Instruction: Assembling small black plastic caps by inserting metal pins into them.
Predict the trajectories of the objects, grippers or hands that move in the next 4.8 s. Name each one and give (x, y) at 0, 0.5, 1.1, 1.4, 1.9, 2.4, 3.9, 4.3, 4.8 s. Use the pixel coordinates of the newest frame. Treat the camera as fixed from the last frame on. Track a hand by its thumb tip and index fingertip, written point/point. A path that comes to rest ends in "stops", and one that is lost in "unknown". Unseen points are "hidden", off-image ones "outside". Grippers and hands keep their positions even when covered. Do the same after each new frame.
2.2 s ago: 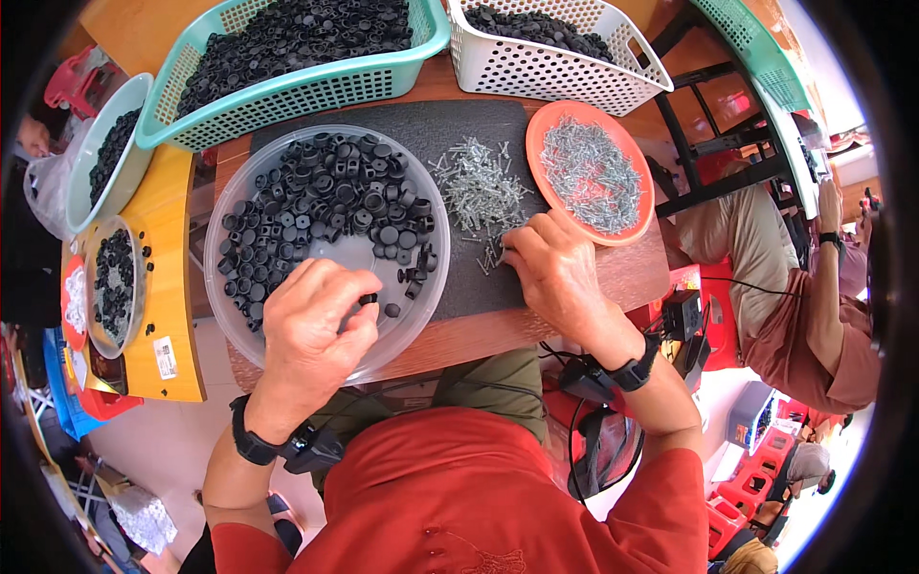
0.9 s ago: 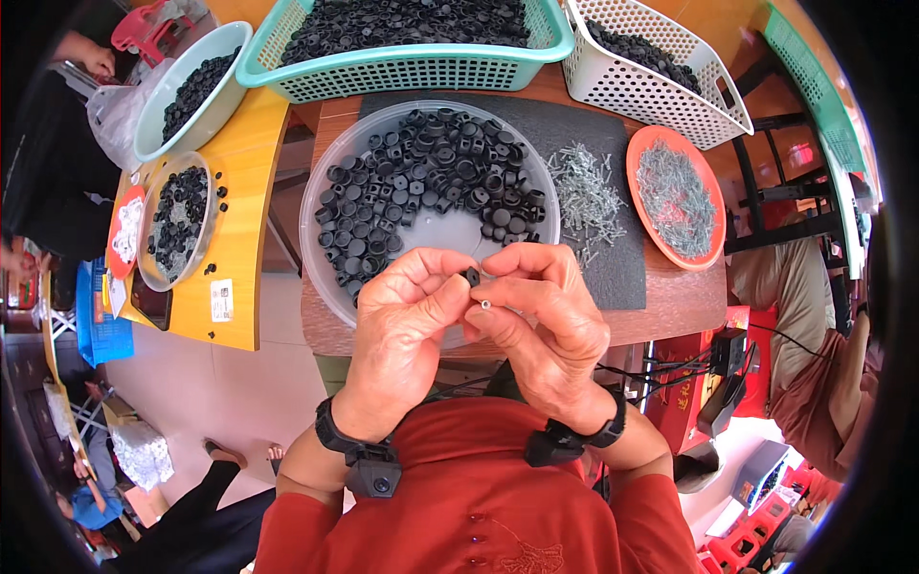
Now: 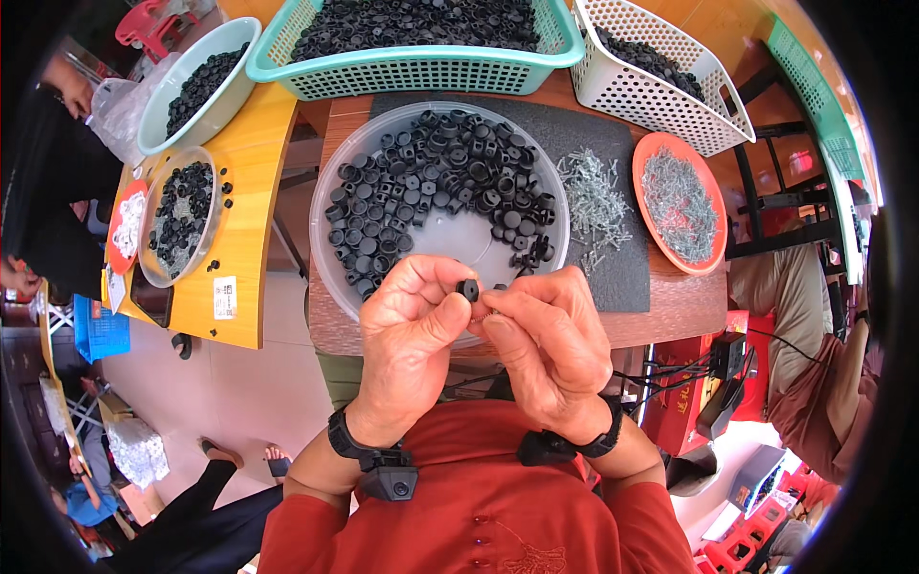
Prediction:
small black plastic cap: (467, 290) (477, 301) (486, 302) (483, 298) (420, 271) (441, 268) (473, 284) (474, 286) (477, 291)
small metal spring pin: (481, 298) (494, 296) (468, 286) (455, 281) (434, 272) (456, 267) hidden hidden hidden
black plastic cap housing: hidden hidden hidden hidden (451, 268) (460, 274) (490, 277) (486, 280) (485, 286)
left hand: (457, 296)/(459, 270) (472, 316)/(469, 279) (477, 314)/(471, 286) (471, 304)/(472, 280) (415, 283)/(416, 257) (438, 278)/(433, 254) (475, 300)/(464, 274) (477, 302)/(463, 273) (482, 311)/(467, 273)
right hand: (490, 320)/(499, 297) (497, 310)/(509, 284) (496, 313)/(509, 285) (494, 315)/(503, 282) (493, 280)/(482, 266) (480, 291)/(472, 272) (499, 291)/(498, 254) (497, 296)/(493, 261) (499, 295)/(496, 270)

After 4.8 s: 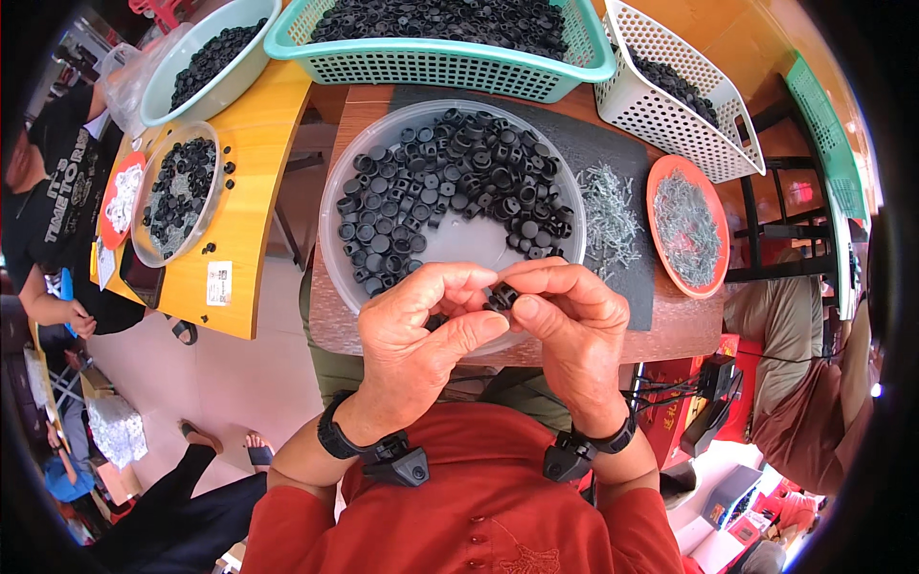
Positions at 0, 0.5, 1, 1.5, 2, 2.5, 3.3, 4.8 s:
small black plastic cap: (495, 300) (504, 301) (504, 308) (508, 311) (509, 327) (507, 303) hidden hidden
black plastic cap housing: (504, 296) (509, 299) (508, 307) (512, 311) (513, 327) (513, 306) hidden hidden
small black plastic cap: (475, 274) (475, 274) (475, 274) (475, 274) (475, 274) (475, 274) (475, 274) (480, 308)
left hand: (499, 321)/(487, 281) (506, 324)/(495, 278) (509, 335)/(501, 288) (517, 333)/(498, 297) (525, 350)/(501, 317) (514, 320)/(501, 288) (488, 291)/(492, 270) (482, 314)/(483, 291)
right hand: (517, 306)/(518, 280) (519, 308)/(523, 284) (519, 314)/(522, 295) (520, 314)/(521, 299) (519, 333)/(525, 319) (520, 333)/(529, 288) (740, 122)/(751, 120) (616, 297)/(621, 283)

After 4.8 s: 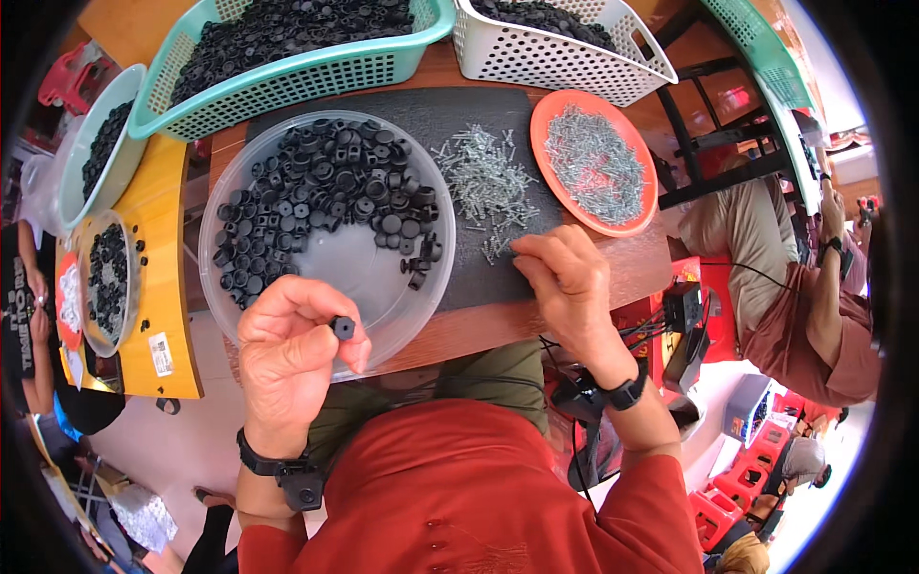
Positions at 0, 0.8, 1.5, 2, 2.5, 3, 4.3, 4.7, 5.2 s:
small black plastic cap: (343, 327) (371, 326) (368, 330) (333, 293) (322, 308) (322, 303) (316, 291) (316, 302) (334, 307)
small metal spring pin: hidden (443, 303) (383, 321) (353, 293) (344, 308) (343, 303) (334, 285) (334, 298) (355, 302)
black plastic cap housing: hidden hidden hidden hidden hidden hidden (348, 297) (366, 288) (371, 295)
left hand: (330, 337)/(338, 310) (359, 332)/(371, 305) (372, 342)/(367, 310) (338, 304)/(338, 281) (322, 312)/(322, 291) (319, 307)/(325, 287) (308, 299)/(311, 275) (308, 312)/(315, 285) (344, 326)/(327, 298)
right hand: (526, 262)/(523, 247) (464, 298)/(469, 285) (403, 334)/(407, 322) (400, 275)/(405, 258) (436, 283)/(426, 276) (425, 294)/(413, 283) (353, 319)/(354, 287) (374, 313)/(368, 276) (381, 313)/(369, 267)

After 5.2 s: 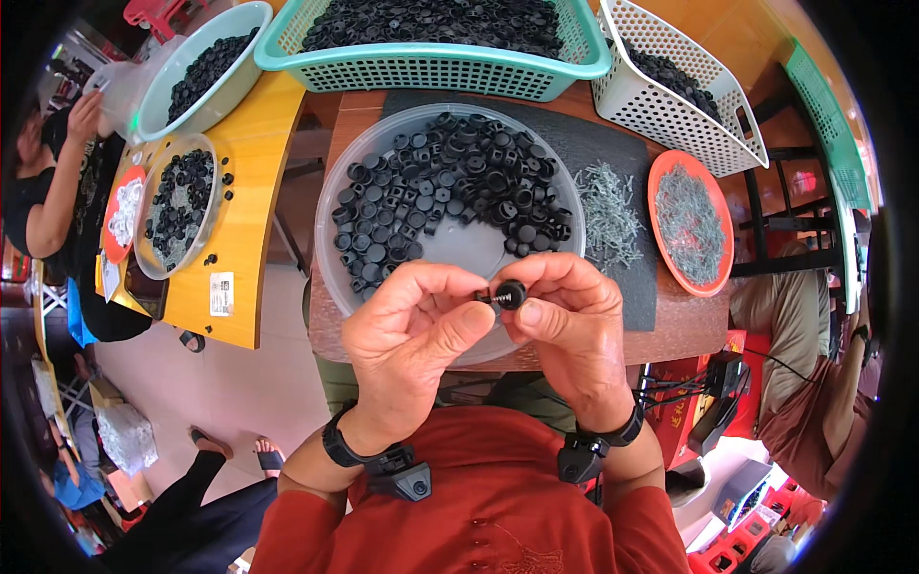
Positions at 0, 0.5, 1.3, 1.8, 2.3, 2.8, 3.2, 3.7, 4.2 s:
small black plastic cap: (482, 297) (480, 300) (487, 307) (491, 303) (492, 306) stops
black plastic cap housing: (511, 294) (502, 296) (498, 301) (499, 300) (499, 303) (498, 302) (498, 305) stops
left hand: (485, 317)/(472, 286) (488, 315)/(473, 289) (499, 326)/(476, 282) (499, 326)/(480, 278) (496, 327)/(485, 284) (498, 330)/(489, 278) (499, 336)/(490, 282) (504, 332)/(498, 292) (506, 333)/(496, 293)
right hand: (518, 313)/(515, 268) (508, 311)/(509, 270) (511, 311)/(506, 284) (511, 309)/(513, 282) (509, 311)/(513, 287) (510, 309)/(515, 287) (508, 314)/(512, 293) (505, 318)/(510, 298) (509, 321)/(516, 304)

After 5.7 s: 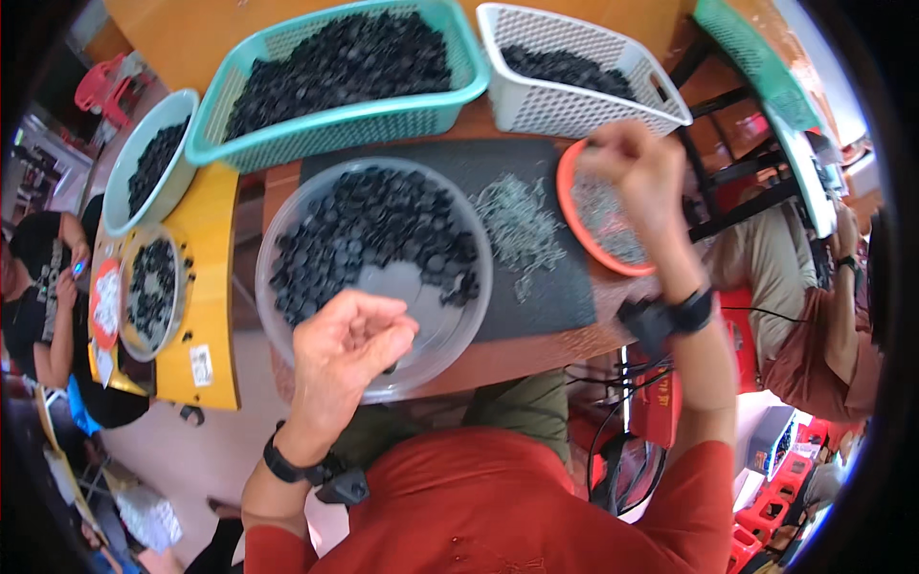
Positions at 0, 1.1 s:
left hand: (404, 334)/(398, 312) (433, 352)/(430, 326)
right hand: (587, 164)/(597, 145) (532, 309)/(529, 296)

